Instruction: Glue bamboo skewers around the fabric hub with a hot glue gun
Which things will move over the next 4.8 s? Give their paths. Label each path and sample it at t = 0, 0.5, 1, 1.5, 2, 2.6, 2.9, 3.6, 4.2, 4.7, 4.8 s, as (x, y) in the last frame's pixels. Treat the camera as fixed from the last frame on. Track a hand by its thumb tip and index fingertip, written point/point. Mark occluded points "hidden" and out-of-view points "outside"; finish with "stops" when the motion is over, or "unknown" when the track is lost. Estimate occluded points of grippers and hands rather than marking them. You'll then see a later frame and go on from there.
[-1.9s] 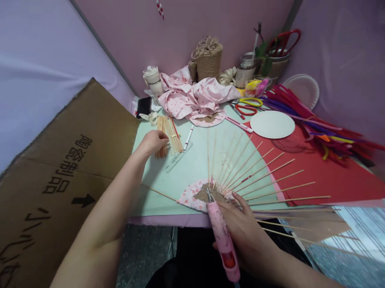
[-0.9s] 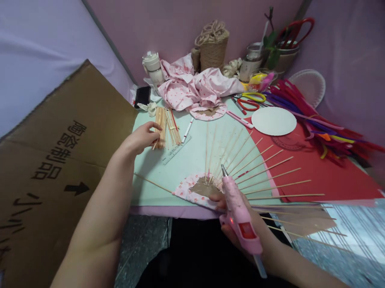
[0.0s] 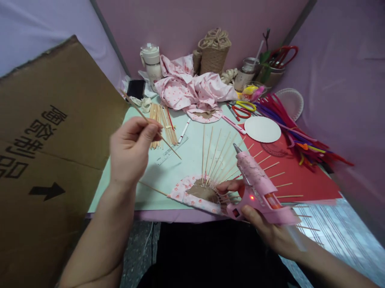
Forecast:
pink hot glue gun: (259, 190) (240, 162) (183, 149) (142, 155) (141, 155) (139, 155) (137, 155) (135, 156) (133, 157) (137, 157) (142, 155)
bamboo skewer: (155, 130) (195, 131) (151, 148) (84, 162) (92, 162) (98, 166) (100, 167) (97, 169) (96, 170) (92, 167) (92, 161)
left hand: (157, 127)/(158, 131) (209, 171)/(200, 168) (186, 166)/(176, 161) (153, 180)/(145, 174) (152, 178)/(143, 170) (150, 181)/(143, 170) (149, 178)/(142, 170) (147, 180)/(139, 173) (147, 179)/(139, 172) (151, 180)/(140, 173) (155, 177)/(144, 171)
right hand: (235, 204)/(224, 188) (222, 172)/(213, 162) (198, 161)/(192, 159) (203, 166)/(204, 168) (202, 171)/(206, 167) (201, 169)/(207, 165) (201, 168)/(207, 165) (200, 166)/(207, 165) (201, 168)/(207, 165) (200, 167)/(202, 162) (198, 168)/(200, 162)

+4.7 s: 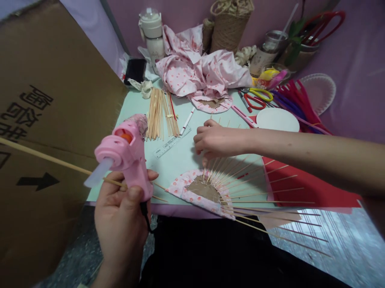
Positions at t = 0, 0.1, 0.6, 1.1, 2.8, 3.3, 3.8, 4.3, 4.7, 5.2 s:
pink hot glue gun: (128, 152) (134, 151) (218, 150) (250, 165) (220, 208) (249, 188) (236, 191) (234, 190) (234, 191) (232, 187)
bamboo skewer: (69, 166) (68, 157) (175, 138) (211, 158) (202, 137) (160, 102) (166, 122) (167, 125) stops
left hand: (143, 181)/(133, 171) (148, 177)/(137, 169) (215, 176)/(199, 163) (237, 200)/(232, 182) (209, 144)/(206, 139) (177, 115)/(185, 123) (180, 130)/(186, 137) stops
right hand: (201, 163)/(205, 157) (199, 165)/(203, 158) (206, 182)/(199, 162) (235, 182)/(224, 161) (206, 230)/(199, 201) (247, 197)/(232, 203) (237, 203)/(238, 221) (235, 202)/(235, 220) (233, 202)/(238, 221) (232, 200)/(235, 217)

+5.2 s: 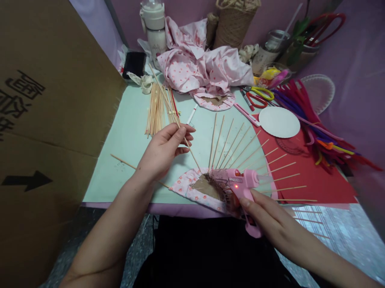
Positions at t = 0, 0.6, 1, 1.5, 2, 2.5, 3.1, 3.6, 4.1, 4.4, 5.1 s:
pink hot glue gun: (241, 185) (238, 183) (238, 181) (247, 183) (251, 191) (249, 194) (228, 204) (228, 203) (253, 188) (265, 182) (178, 183)
bamboo skewer: (175, 119) (175, 119) (175, 119) (178, 119) (198, 128) (201, 141) (203, 142) (205, 142) (207, 140) (212, 142) (209, 148)
left hand: (189, 126)/(193, 133) (188, 125)/(192, 132) (188, 125)/(192, 132) (192, 124)/(194, 131) (206, 127)/(200, 133) (208, 135)/(200, 140) (208, 145)/(202, 147) (208, 146)/(204, 144) (207, 140)/(201, 142) (214, 170)/(208, 174) (193, 193)/(200, 193)
right hand: (242, 197)/(244, 215) (238, 193)/(242, 211) (237, 191)/(244, 210) (239, 201)/(247, 220) (245, 208)/(238, 219) (241, 208)/(245, 230) (222, 230)/(216, 185) (220, 226)/(216, 182) unknown

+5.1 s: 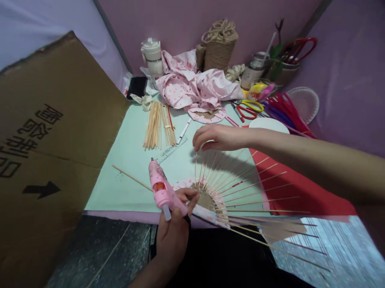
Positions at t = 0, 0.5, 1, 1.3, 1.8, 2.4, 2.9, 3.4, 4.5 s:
pink hot glue gun: (165, 192) (165, 189) (167, 188) (169, 188) (169, 189) (169, 188) (168, 187) (170, 186) (171, 184)
bamboo skewer: (196, 160) (196, 152) (196, 151) (197, 151) (197, 152) (199, 151) (201, 153) stops
left hand: (178, 202)/(185, 202) (180, 196)/(187, 194) (182, 194)/(190, 195) (183, 193)/(190, 193) (183, 197)/(189, 195) (182, 196)/(189, 193) (182, 196)/(187, 193) (183, 193)/(189, 192) (184, 192)/(190, 190)
right hand: (201, 150)/(198, 154) (195, 164)/(197, 169) (199, 163)/(200, 171) (202, 161)/(202, 171) (201, 161)/(202, 170) (204, 162)/(206, 169) (206, 162)/(202, 170) (201, 154)/(200, 158) (199, 171)/(200, 171)

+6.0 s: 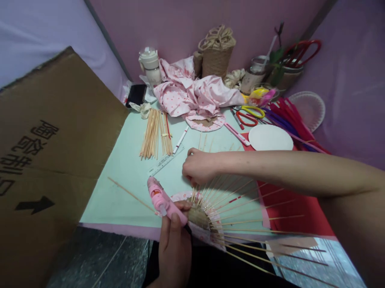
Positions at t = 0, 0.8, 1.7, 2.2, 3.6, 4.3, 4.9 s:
pink hot glue gun: (162, 202) (163, 201) (163, 201) (163, 201) (163, 201) (153, 206) (186, 212)
left hand: (175, 210)/(184, 204) (175, 210)/(181, 202) (175, 211)/(184, 206) (175, 212)/(184, 206) (175, 210)/(182, 204) (170, 218)/(177, 213) (189, 238)/(197, 231)
right hand: (195, 182)/(195, 180) (195, 183)/(194, 179) (194, 184)/(191, 179) (194, 184)/(190, 179) (193, 182)/(192, 176) (213, 188)/(204, 186) (214, 242)/(198, 208)

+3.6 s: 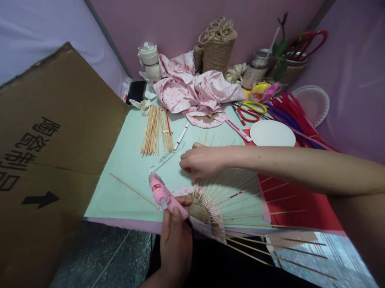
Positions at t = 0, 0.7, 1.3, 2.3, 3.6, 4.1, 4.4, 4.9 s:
pink hot glue gun: (164, 196) (154, 201) (186, 206) (232, 227) (228, 225) (227, 227) (225, 229) (224, 231)
bamboo skewer: hidden hidden hidden hidden hidden (148, 130) (129, 131) (104, 155)
left hand: (176, 205)/(183, 200) (171, 213)/(178, 207) (190, 231)/(198, 225) (182, 224)/(187, 211) (159, 141)/(156, 137) (150, 135)/(151, 134) (123, 137)/(128, 131) (110, 152)/(113, 155)
right hand: (194, 177)/(193, 172) (214, 184)/(204, 181) (215, 235)/(199, 202) (223, 238)/(207, 226) (221, 242)/(209, 236) (219, 243)/(207, 228) (217, 245)/(204, 233) (214, 246)/(202, 231)

